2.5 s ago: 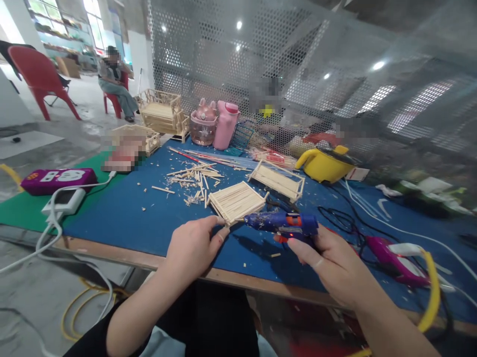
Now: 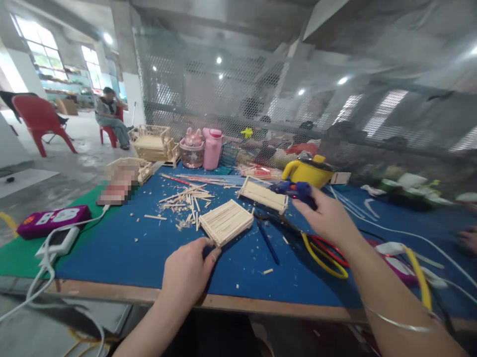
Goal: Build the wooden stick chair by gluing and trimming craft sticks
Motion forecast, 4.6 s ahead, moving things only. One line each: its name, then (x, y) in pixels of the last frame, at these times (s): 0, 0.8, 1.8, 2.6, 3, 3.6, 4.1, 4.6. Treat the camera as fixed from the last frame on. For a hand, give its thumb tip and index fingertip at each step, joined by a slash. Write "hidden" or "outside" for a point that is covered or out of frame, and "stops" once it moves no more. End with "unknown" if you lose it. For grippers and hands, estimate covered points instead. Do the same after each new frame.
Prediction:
blue hot glue gun: (296, 189) (274, 195) stops
left hand: (215, 247)/(213, 247) (210, 242)/(209, 243) (210, 256)/(205, 218) (207, 234)/(211, 231) (208, 233)/(211, 233) (207, 235)/(209, 237) (188, 237)/(214, 209) (189, 241)/(215, 218)
right hand: (296, 200)/(294, 190) (268, 228)/(256, 204) (211, 257)/(208, 255) (214, 222)/(212, 224) (212, 223)/(212, 225) (233, 216)/(223, 210) (243, 206)/(231, 198) (253, 207)/(243, 197)

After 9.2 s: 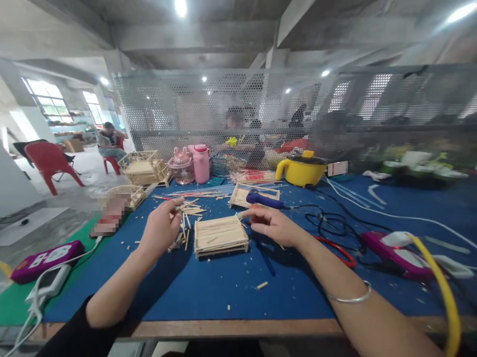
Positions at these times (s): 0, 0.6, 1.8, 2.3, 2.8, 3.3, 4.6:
wooden stick chair base: (221, 236) (220, 230) (220, 235) (224, 238) (221, 241) (225, 237) (221, 254)
left hand: (179, 212)/(186, 203) (236, 243)/(234, 247) (217, 275)/(215, 264) (205, 257)/(212, 242) (206, 282)/(204, 264) (206, 267)/(209, 269) (184, 232)/(193, 221)
right hand: (250, 227)/(240, 221) (244, 228)/(245, 232) (247, 223)/(231, 220) (249, 248)/(249, 241) (235, 231)/(237, 229) (227, 214)/(219, 213) (238, 235)/(241, 215)

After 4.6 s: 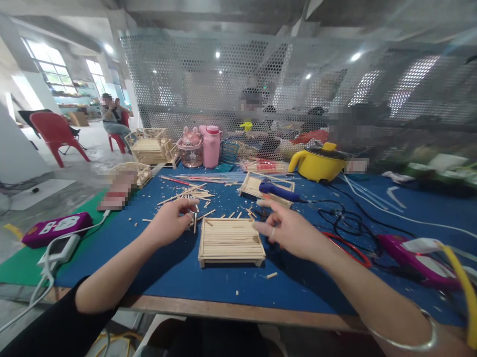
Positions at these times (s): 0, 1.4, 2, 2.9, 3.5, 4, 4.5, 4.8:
left hand: (194, 215)/(202, 205) (207, 216)/(207, 213) (206, 216)/(205, 205) (195, 216)/(212, 206) (193, 218)/(212, 207) (192, 218)/(205, 195) (190, 229)/(201, 212) (204, 228)/(213, 221)
right hand: (252, 224)/(254, 204) (253, 211)/(248, 214) (250, 212)/(248, 217) (251, 213)/(247, 216) (251, 213)/(248, 217) (251, 215)/(247, 211) (260, 220)/(251, 216) (256, 227)/(249, 227)

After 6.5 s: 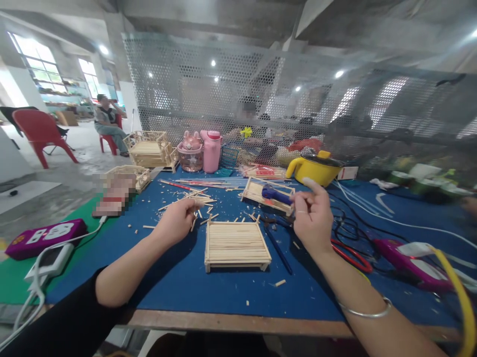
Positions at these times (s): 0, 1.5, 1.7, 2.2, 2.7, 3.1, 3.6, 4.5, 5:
left hand: (195, 210)/(204, 206) (193, 209)/(203, 205) (201, 208)/(208, 204) (216, 221)/(215, 202) (214, 222)/(213, 203) (212, 220)/(207, 199) (212, 221)/(206, 197) (207, 233)/(213, 208) (202, 225)/(206, 229)
right hand: (295, 198)/(297, 181) (274, 214)/(262, 205) (270, 215)/(258, 207) (257, 218)/(252, 217) (257, 219)/(254, 221) (256, 218)/(257, 224) (256, 218)/(255, 221) (273, 206)/(261, 199) (234, 213)/(222, 206)

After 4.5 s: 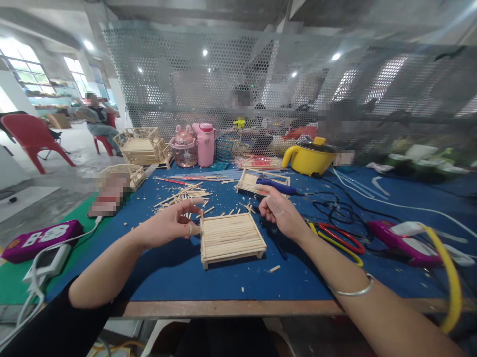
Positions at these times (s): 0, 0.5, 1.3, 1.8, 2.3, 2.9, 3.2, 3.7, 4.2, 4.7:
left hand: (201, 225)/(206, 200) (196, 218)/(200, 222) (198, 228)/(204, 226) (196, 226)/(206, 218) (189, 207)/(195, 207) (198, 211)/(200, 199) (205, 230)/(207, 205) (208, 218)/(208, 213) (211, 215)/(209, 215) (211, 216)/(210, 217)
right hand: (266, 194)/(255, 189) (226, 204)/(213, 198) (200, 216)/(196, 215) (212, 204)/(206, 182) (261, 193)/(255, 193) (253, 207)/(247, 200) (259, 237)/(244, 211) (255, 231)/(246, 218) (254, 217)/(251, 218) (255, 219)/(250, 220)

